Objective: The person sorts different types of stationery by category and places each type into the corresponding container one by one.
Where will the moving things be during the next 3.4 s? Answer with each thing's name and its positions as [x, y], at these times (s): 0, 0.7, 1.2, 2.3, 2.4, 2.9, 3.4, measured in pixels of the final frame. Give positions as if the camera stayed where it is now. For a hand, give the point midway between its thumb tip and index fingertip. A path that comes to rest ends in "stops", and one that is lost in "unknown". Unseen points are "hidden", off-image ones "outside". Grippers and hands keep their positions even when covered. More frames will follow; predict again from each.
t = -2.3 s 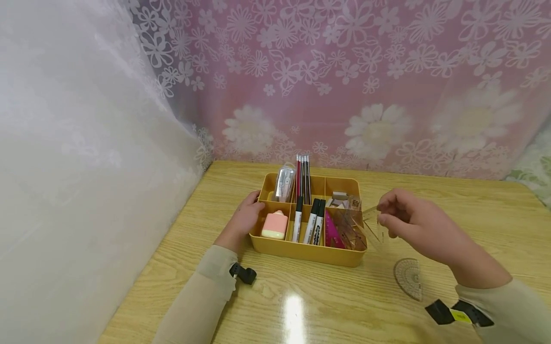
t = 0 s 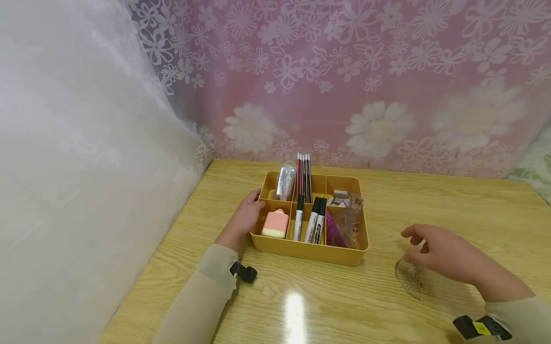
clear semicircular protractor: [410, 277] [408, 274] [404, 270] [357, 216] [356, 225] [353, 230] [353, 230]
right hand: [405, 246] [412, 272] [408, 268] [374, 201] [369, 205] [379, 216] [364, 240]

